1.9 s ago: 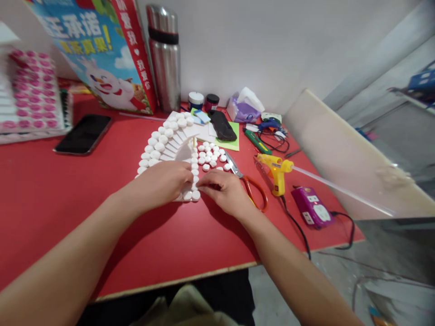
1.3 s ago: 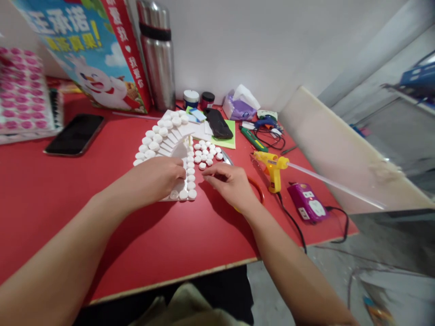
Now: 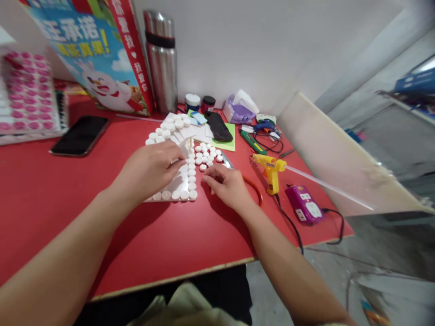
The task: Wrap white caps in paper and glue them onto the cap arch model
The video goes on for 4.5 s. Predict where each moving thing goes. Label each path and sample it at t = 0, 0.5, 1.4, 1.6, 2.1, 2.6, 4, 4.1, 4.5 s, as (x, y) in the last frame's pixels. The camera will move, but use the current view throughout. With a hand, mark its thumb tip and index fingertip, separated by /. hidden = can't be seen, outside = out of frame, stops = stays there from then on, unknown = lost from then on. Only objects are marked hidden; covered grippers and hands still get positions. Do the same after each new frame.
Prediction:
white cap arch model: (171, 158) (166, 162) (162, 166) (161, 164) (161, 162) (157, 158) stops
left hand: (181, 158)/(183, 163) (174, 145)/(142, 118) (169, 164)/(149, 120) (167, 160)/(145, 119) (169, 159)/(142, 121) (171, 154)/(136, 120) (140, 119)/(127, 130) (134, 115)/(125, 132) (153, 130)/(121, 98)
right hand: (205, 177)/(204, 178) (203, 178)/(203, 182) (209, 169)/(209, 175) (208, 172)/(206, 175) (215, 168)/(213, 171) (229, 162)/(226, 162) (231, 156)/(234, 157) (229, 155)/(234, 159) (235, 151)/(234, 159)

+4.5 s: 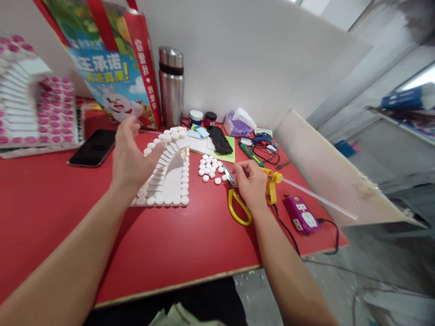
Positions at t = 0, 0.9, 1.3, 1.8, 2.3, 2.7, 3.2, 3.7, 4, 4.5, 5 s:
white paper-wrapped cap: (224, 177) (224, 177) (224, 177) (224, 177) (224, 177) (225, 177) (223, 174) (211, 177) (209, 175) stops
left hand: (164, 145)/(138, 118) (172, 169)/(146, 128) (171, 167)/(145, 129) (178, 169)/(153, 131) (186, 156)/(160, 117) (180, 154)/(175, 130) (185, 156)/(187, 148) (214, 181)/(211, 174) (211, 177)/(211, 172) (210, 182)/(212, 178) (214, 181)/(205, 176)
right hand: (235, 164)/(234, 171) (238, 163)/(235, 165) (235, 165)/(231, 166) (238, 167)/(236, 170) (236, 170)/(230, 165) (226, 179)/(221, 173) (222, 176)/(220, 173) (212, 180)/(209, 176) (210, 183)/(210, 170) (213, 181)/(213, 178) (212, 182)/(213, 179)

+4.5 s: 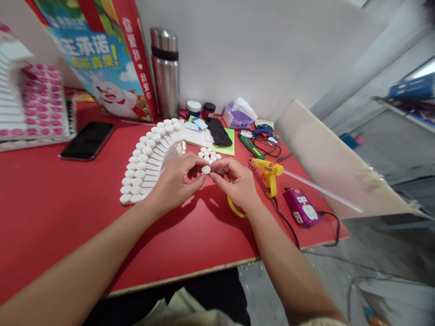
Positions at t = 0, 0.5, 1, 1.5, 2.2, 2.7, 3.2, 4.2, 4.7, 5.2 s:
white cap arch model: (156, 162) (156, 162) (156, 162) (149, 165) (138, 184) (138, 195) (146, 181) (178, 198) (173, 202) (173, 202)
white paper-wrapped cap: (206, 169) (204, 169) (164, 128) hidden hidden hidden hidden (126, 172) (151, 140) (146, 137)
left hand: (207, 174)/(209, 170) (211, 173)/(202, 169) (170, 130)/(170, 129) (149, 119)/(149, 121) (113, 151)/(106, 152) (103, 157)/(102, 161) unknown
right hand: (211, 173)/(210, 171) (209, 174)/(211, 171) (196, 186)/(198, 175) (175, 201)/(181, 176) (198, 182)/(197, 170) (180, 229)/(192, 189) (201, 191)/(199, 170) (209, 180)/(202, 167) (269, 194)/(272, 194) (259, 172)/(262, 177)

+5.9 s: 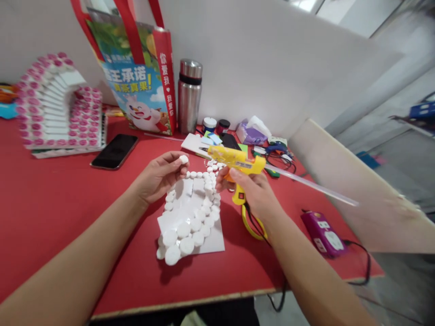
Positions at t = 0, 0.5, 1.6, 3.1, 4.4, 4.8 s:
white paper-wrapped cap: (184, 159) (188, 165) (189, 167) (189, 164) (193, 167) (193, 167)
yellow hot glue gun: (237, 166) (231, 174) (233, 177) (238, 174) (232, 178) (232, 178)
left hand: (186, 162)/(185, 158) (190, 167)/(189, 162) (195, 172)/(191, 168) (189, 167)/(190, 160) (195, 169)/(193, 163) (194, 170)/(193, 163)
right hand: (231, 168)/(223, 175) (223, 178)/(221, 192) (226, 181)/(223, 193) (229, 177)/(224, 184) (224, 183)/(228, 203) (224, 183)/(229, 205)

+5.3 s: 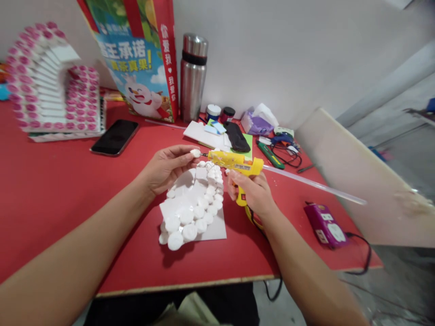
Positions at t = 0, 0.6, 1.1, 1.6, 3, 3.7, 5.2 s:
white paper-wrapped cap: (196, 153) (196, 153) (195, 152) (185, 156) (182, 167) stops
yellow hot glue gun: (238, 167) (237, 168) (239, 165) (245, 162) (248, 162) (248, 162) (290, 148)
left hand: (197, 156)/(195, 150) (198, 156)/(195, 149) (198, 155)/(194, 150) (188, 158)/(186, 155) (183, 168)/(181, 168) (185, 169)/(183, 168) (179, 158)/(179, 161)
right hand: (229, 170)/(234, 195) (228, 172)/(234, 196) (230, 169)/(234, 192) (237, 165)/(237, 183) (238, 164)/(238, 183) (239, 164)/(238, 182) (287, 143)/(275, 152)

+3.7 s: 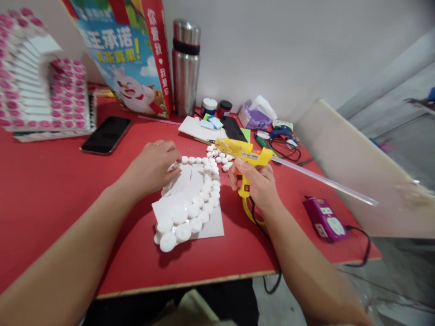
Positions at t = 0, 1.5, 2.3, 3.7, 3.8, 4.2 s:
yellow hot glue gun: (245, 157) (288, 140) (285, 142) (279, 144) stops
left hand: (180, 166)/(178, 165) (173, 155)/(173, 158) (208, 142)/(209, 143) (207, 149)/(209, 149) (219, 151)/(223, 151) (228, 166)/(227, 163)
right hand: (235, 159)/(234, 179) (285, 135)/(273, 146) (281, 135)/(270, 145) (275, 135)/(263, 147) stops

